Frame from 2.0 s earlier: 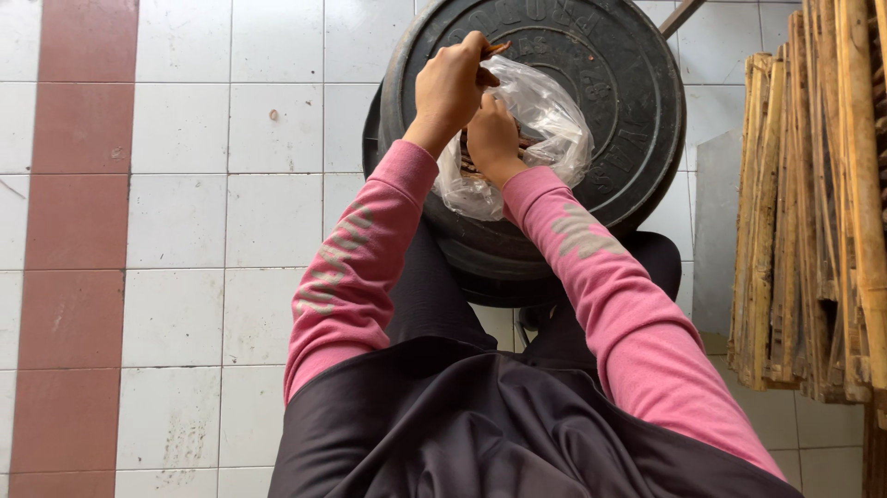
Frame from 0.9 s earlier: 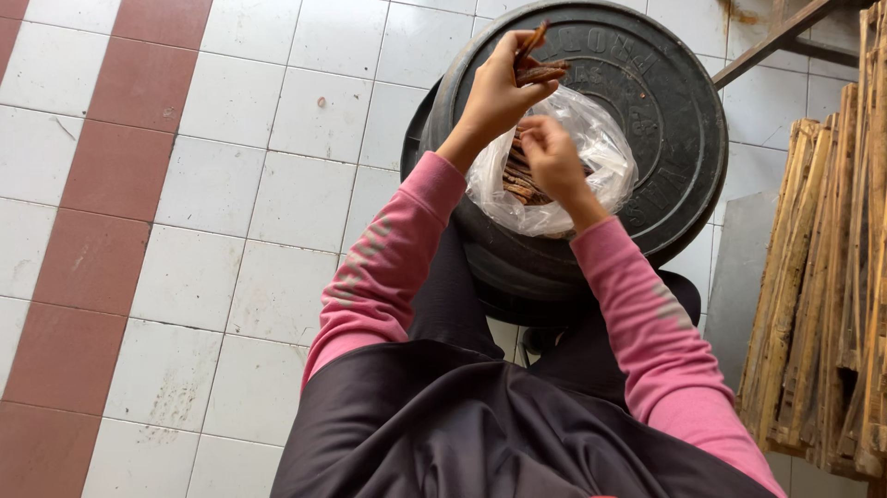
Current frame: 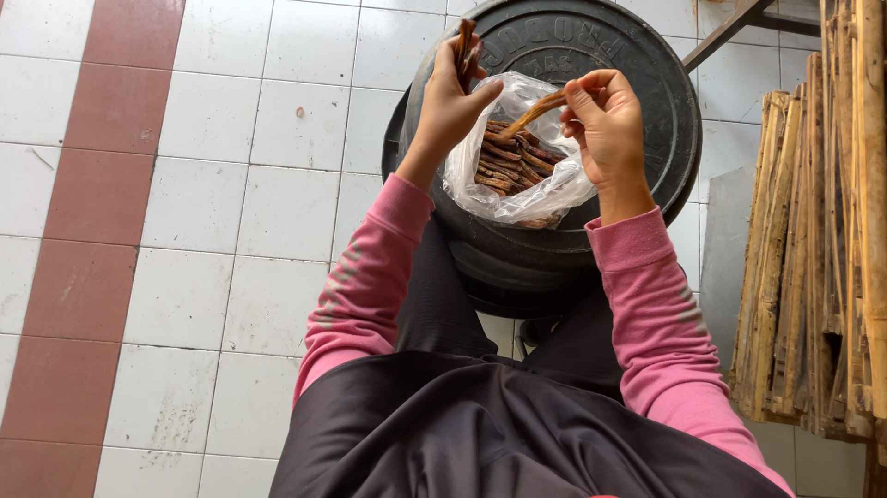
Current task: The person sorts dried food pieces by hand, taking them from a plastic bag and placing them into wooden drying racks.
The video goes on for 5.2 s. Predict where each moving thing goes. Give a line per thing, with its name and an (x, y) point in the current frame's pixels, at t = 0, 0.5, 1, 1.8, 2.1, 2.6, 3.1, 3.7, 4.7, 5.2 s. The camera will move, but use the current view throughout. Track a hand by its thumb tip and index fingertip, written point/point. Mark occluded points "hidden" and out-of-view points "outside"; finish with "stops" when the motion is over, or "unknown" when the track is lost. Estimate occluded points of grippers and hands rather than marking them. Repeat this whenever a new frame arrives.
clear plastic bag of dried slices: (521, 155) (521, 155) (521, 155) (521, 155) (521, 155) (521, 155) (521, 155) (521, 155) (521, 155) (545, 180)
small bunch of dried brown slices: (464, 50) (505, 58) (503, 64) (512, 67) (514, 65) (515, 65) (515, 69) (513, 72) (477, 69) (461, 134)
long golden-brown dried slice: (534, 112) (514, 147) (497, 131) hidden hidden hidden hidden hidden hidden hidden
curved golden-brown dried slice: hidden hidden hidden hidden hidden hidden hidden hidden (504, 137) (515, 157)
left hand: (502, 85)/(482, 44) (500, 80)/(497, 55) (503, 88)/(499, 60) (513, 89)/(508, 62) (512, 89)/(509, 62) (512, 91)/(509, 64) (511, 91)/(508, 65) (509, 96)/(507, 66) (494, 83)/(477, 59) (500, 155)/(457, 115)
right hand: (568, 87)/(573, 86) (524, 129)/(510, 127) (506, 146)/(504, 136) (488, 149)/(490, 138) (489, 143)/(487, 139) (491, 142)/(489, 124) (489, 151)/(496, 124) (479, 157)/(483, 139) (532, 108)/(528, 105) (561, 238)/(551, 235)

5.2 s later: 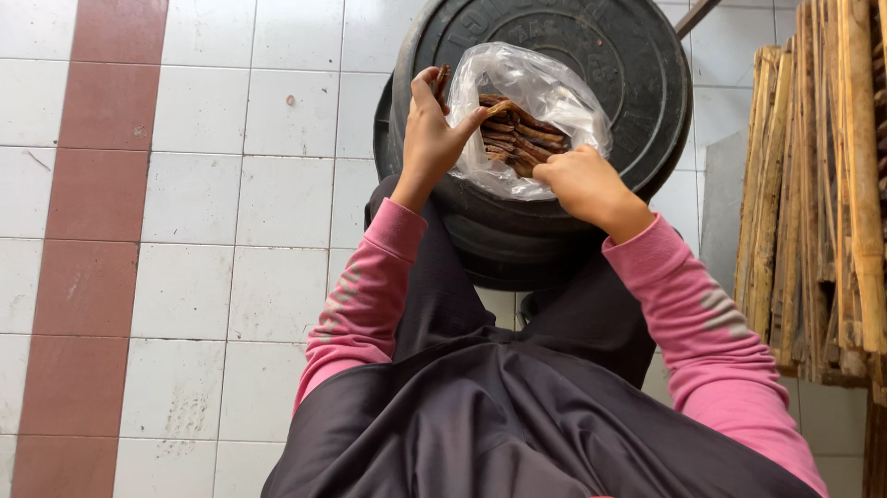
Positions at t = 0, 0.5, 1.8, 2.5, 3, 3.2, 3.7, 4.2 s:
clear plastic bag of dried slices: (527, 122) (544, 134) (526, 141) stops
small bunch of dried brown slices: (441, 87) (459, 107) (447, 88) (516, 146) (517, 128) (518, 121) (520, 103) hidden
left hand: (484, 106)/(435, 67) (473, 135)/(451, 84) (459, 102)/(435, 70) (505, 155)/(506, 111) (505, 190)/(531, 157) (512, 189)/(528, 151) (519, 124)/(525, 94) (525, 140)/(526, 130)
right hand: (553, 187)/(543, 185) (524, 160)/(510, 150) (487, 132)/(489, 123) (540, 131)/(533, 121) (539, 174)/(533, 174) (541, 174)/(537, 174) (546, 181)/(547, 180) (544, 174)/(539, 179)

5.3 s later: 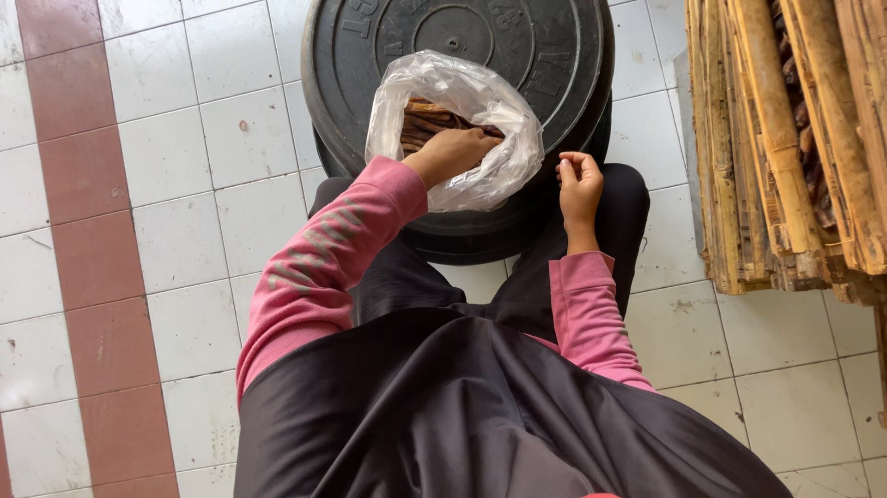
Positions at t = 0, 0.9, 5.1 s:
left hand: (486, 155)/(500, 145) (491, 161)/(493, 155) outside

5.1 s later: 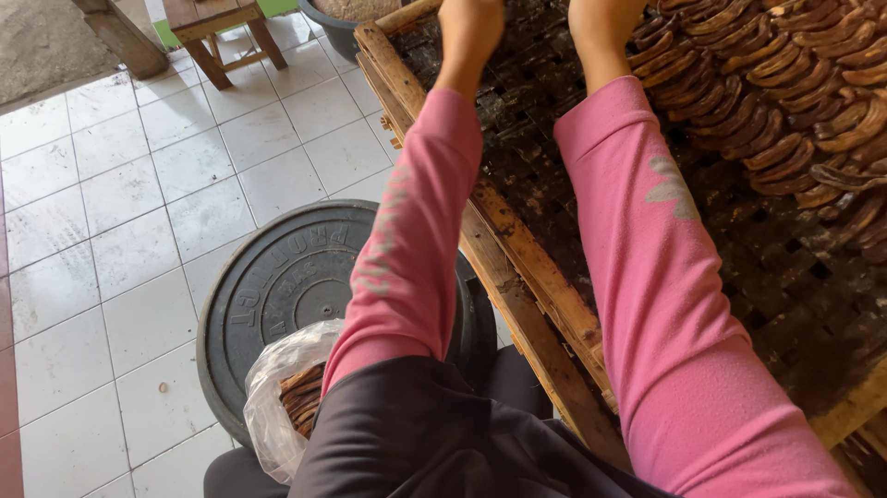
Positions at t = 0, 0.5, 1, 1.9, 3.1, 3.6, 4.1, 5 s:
thick bunch of dried brown slices: hidden (424, 61) (271, 312) (356, 350) (351, 344) (324, 351) (333, 352) (365, 353)
thin dried brown slice: hidden hidden hidden hidden (372, 335) (375, 337) (402, 319) hidden
left hand: outside/(491, 2) (411, 12)/(415, 14) (267, 309)/(269, 297) (372, 361)/(356, 337) (362, 356)/(355, 334) (335, 354)/(326, 339) (344, 358)/(336, 341) (382, 364)/(374, 341)

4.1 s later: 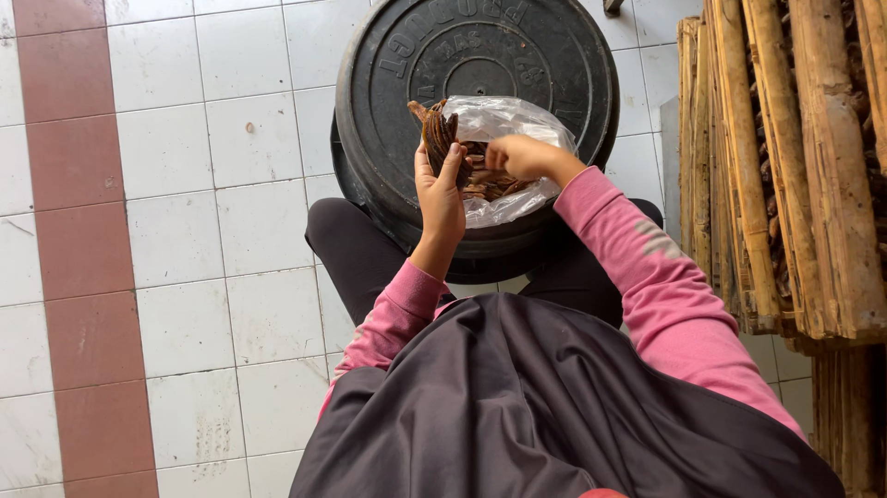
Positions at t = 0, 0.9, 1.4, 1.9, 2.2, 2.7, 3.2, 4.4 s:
thick bunch of dried brown slices: (439, 138) (477, 151) (466, 150) (437, 138) (440, 144) (445, 146) (453, 146) (481, 141)
left hand: (453, 147)/(443, 129) (496, 167)/(487, 144) (492, 168)/(482, 146) (459, 149)/(450, 137) (461, 152)/(449, 135) (466, 154)/(456, 138) (474, 155)/(461, 135) (484, 146)/(485, 129)
right hand: (517, 171)/(495, 171) (505, 122)/(499, 115) (495, 150)/(485, 126) (515, 156)/(511, 154) (496, 170)/(491, 169) (522, 169)/(508, 168) (525, 167)/(522, 156) (507, 176)/(510, 132)

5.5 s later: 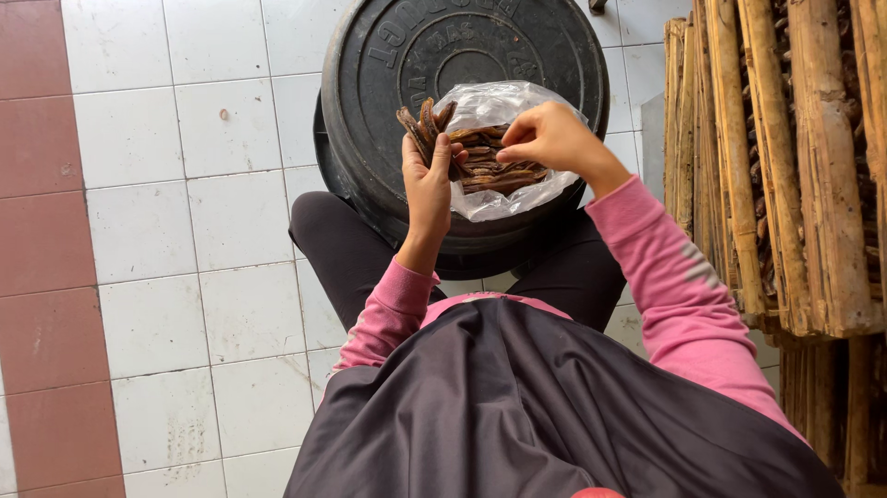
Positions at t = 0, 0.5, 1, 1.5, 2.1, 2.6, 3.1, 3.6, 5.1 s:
thick bunch of dried brown slices: (430, 136) (433, 139) (436, 141) (440, 143) (484, 140) (476, 123) (444, 117) (444, 121) (435, 132)
left hand: (442, 136)/(440, 128) (450, 145)/(446, 133) (454, 148)/(451, 137) (457, 148)/(453, 137) (507, 150)/(499, 130) (501, 143)/(493, 118) (472, 124)/(456, 97) (473, 134)/(454, 107) (465, 136)/(449, 114)
right hand: (505, 160)/(508, 144) (491, 183)/(485, 182) (501, 137)/(499, 133) (509, 131)/(504, 131) (521, 154)/(524, 144) (524, 133)/(524, 125) (508, 145)/(511, 132) (496, 152)/(498, 142) (521, 131)/(519, 130)

